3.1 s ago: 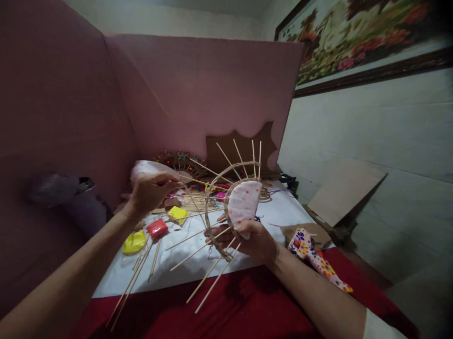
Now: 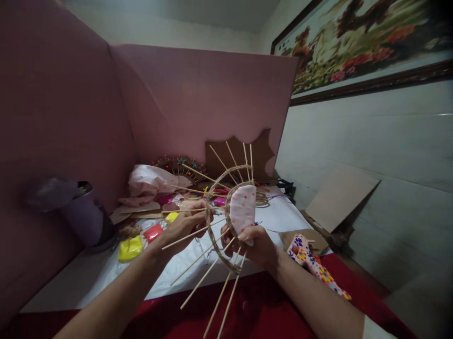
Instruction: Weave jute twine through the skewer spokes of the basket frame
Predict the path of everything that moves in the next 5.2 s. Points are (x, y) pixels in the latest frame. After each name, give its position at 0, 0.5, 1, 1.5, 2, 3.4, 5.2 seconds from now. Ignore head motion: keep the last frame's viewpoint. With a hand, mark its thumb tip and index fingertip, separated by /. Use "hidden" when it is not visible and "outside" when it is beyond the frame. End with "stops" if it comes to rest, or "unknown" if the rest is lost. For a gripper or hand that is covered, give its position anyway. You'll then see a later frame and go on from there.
semicircular basket frame with skewer spokes: (231, 209) (227, 211) (226, 212) (230, 208) (231, 201) (276, 191) hidden
jute twine strand: (208, 210) (205, 209) (212, 211) (218, 225) (220, 228) (236, 211) (206, 226)
left hand: (214, 212)/(213, 214) (207, 210)/(204, 218) (216, 213)/(216, 213) (220, 225)/(217, 222) (228, 232)/(226, 233) (242, 209)/(237, 215) (253, 225)/(261, 234)
right hand: (243, 240)/(226, 233) (242, 244)/(222, 237) (236, 248)/(220, 240) (237, 244)/(228, 237) (234, 229)/(230, 231) (258, 207)/(250, 196) unknown

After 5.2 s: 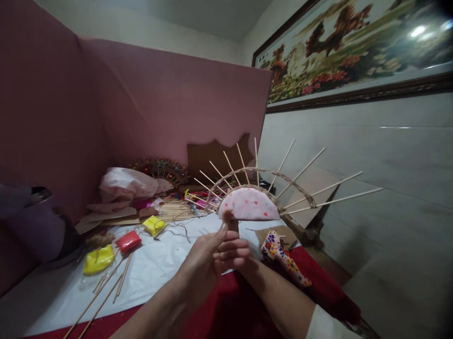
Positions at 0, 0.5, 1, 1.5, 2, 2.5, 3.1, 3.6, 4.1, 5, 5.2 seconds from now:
semicircular basket frame with skewer spokes: hidden (235, 192) (188, 211) (174, 232) (171, 235) (170, 235) (169, 233) (166, 229) stops
jute twine strand: (183, 229) (183, 229) (194, 222) (205, 215) (211, 209) (202, 226) (214, 229) (222, 225) (232, 223) (202, 242) (200, 246)
left hand: (227, 225)/(235, 234) (227, 200)/(232, 195) (184, 211)/(187, 202) (167, 226)/(172, 221) (161, 231)/(165, 223) (159, 230)/(163, 223) (158, 228)/(163, 222) (156, 225)/(161, 219) (152, 225)/(157, 216) stops

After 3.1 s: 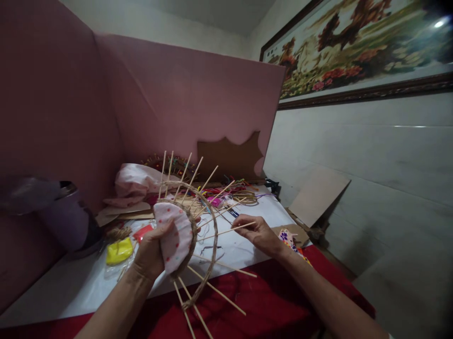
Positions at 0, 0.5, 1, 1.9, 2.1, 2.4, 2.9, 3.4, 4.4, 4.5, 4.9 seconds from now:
semicircular basket frame with skewer spokes: (187, 228) (184, 224) (181, 221) (182, 222) (182, 223) (182, 223) (178, 218) (179, 217) (170, 216) (170, 217) (168, 213)
jute twine strand: (231, 225) (240, 221) (252, 219) (221, 237) (219, 241) (216, 238) (221, 240) (213, 252) (205, 260) (204, 263) (213, 271)
left hand: (177, 223)/(181, 217) (174, 220)/(179, 213) (171, 220)/(175, 211) (168, 218)/(175, 210) (169, 219)/(173, 211) (167, 217)/(172, 208) (167, 215)/(171, 205) (167, 214)/(170, 206) (153, 213)/(159, 206) (153, 213)/(158, 206) (151, 212)/(154, 204)
right hand: (234, 227)/(232, 230) (248, 223)/(245, 224) (259, 213)/(257, 217) (232, 248)/(226, 250) (229, 251)/(222, 253) (223, 251)/(218, 250) (237, 254)/(227, 252) (226, 270)/(220, 271) (224, 283)/(204, 272) (224, 287)/(203, 278) (236, 292)/(219, 285)

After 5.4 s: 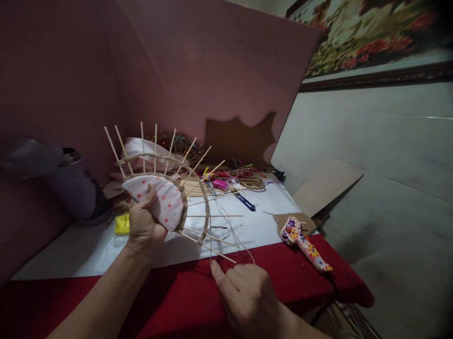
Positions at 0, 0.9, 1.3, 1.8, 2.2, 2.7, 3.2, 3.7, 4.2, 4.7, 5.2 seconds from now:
semicircular basket frame with skewer spokes: (174, 188) (167, 191) (169, 193) (184, 194) (198, 189) (213, 182) (222, 187) (227, 159) (214, 147) (198, 132) (156, 119)
jute twine strand: (211, 254) (197, 243) (200, 241) (215, 235) (224, 227) (234, 224) (240, 236) (227, 224) (229, 207) (198, 207) (198, 207)
left hand: (156, 187)/(158, 179) (148, 189)/(148, 185) (150, 191)/(154, 183) (176, 198)/(174, 185) (196, 204)/(194, 193) (213, 206)/(214, 193) (225, 208)/(229, 207) (224, 180)/(229, 182) (214, 166)/(216, 161) (199, 150)/(200, 145) (161, 141)/(161, 132)
right hand: (225, 279)/(212, 264) (213, 271)/(196, 250) (212, 254)/(199, 244) (215, 231)/(213, 239) (217, 226)/(215, 227) (223, 229)/(218, 223) (234, 236)/(227, 223) (230, 212)/(224, 205) (228, 200)/(225, 196) (121, 266)/(119, 255) (153, 240)/(150, 240)

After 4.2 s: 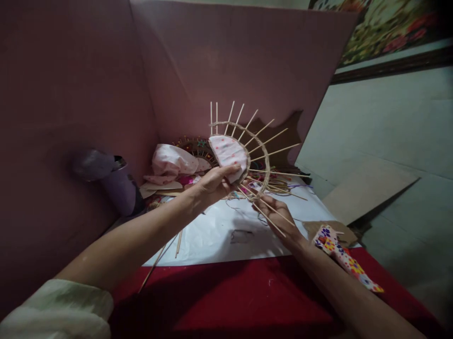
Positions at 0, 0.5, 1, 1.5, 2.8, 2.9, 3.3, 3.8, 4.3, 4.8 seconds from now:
semicircular basket frame with skewer spokes: (241, 150) (225, 136) (189, 127) (188, 139) (220, 184) (217, 184) (208, 183) stops
jute twine strand: (258, 211) (228, 209) (228, 209) (228, 209) (244, 214) (245, 214) (247, 211) (253, 216) (242, 219) (247, 227)
left hand: (240, 169)/(242, 164) (225, 153)/(226, 148) (192, 147)/(193, 139) (192, 161)/(193, 154) (219, 205)/(221, 197) (218, 204)/(219, 197) (210, 201)/(213, 195) stops
right hand: (255, 204)/(250, 199) (159, 259)/(157, 249) (184, 238)/(181, 238) (169, 234)/(170, 238) unknown

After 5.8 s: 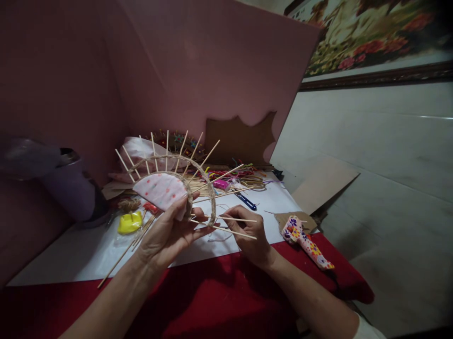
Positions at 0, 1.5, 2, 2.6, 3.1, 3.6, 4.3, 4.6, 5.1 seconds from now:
semicircular basket frame with skewer spokes: (178, 183) (187, 182) (186, 177) (190, 179) (200, 181) (202, 183) (195, 182) (193, 181) (194, 178)
jute twine strand: (221, 220) (226, 214) (231, 213) (238, 219) (241, 216) (234, 209) stops
left hand: (187, 201)/(194, 196) (194, 203)/(207, 198) (194, 203)/(203, 208) (195, 205)/(204, 207) (201, 211)/(209, 218) (204, 214)/(216, 217) (206, 228)/(223, 219) (204, 226)/(221, 216) (203, 214)/(208, 198)
right hand: (224, 216)/(224, 221) (231, 210)/(231, 214) (239, 207)/(242, 210) (249, 215)/(257, 215) (245, 207)/(249, 210) (233, 204)/(238, 209) (231, 205)/(234, 211) (229, 207)/(232, 215) (238, 205)/(240, 211)

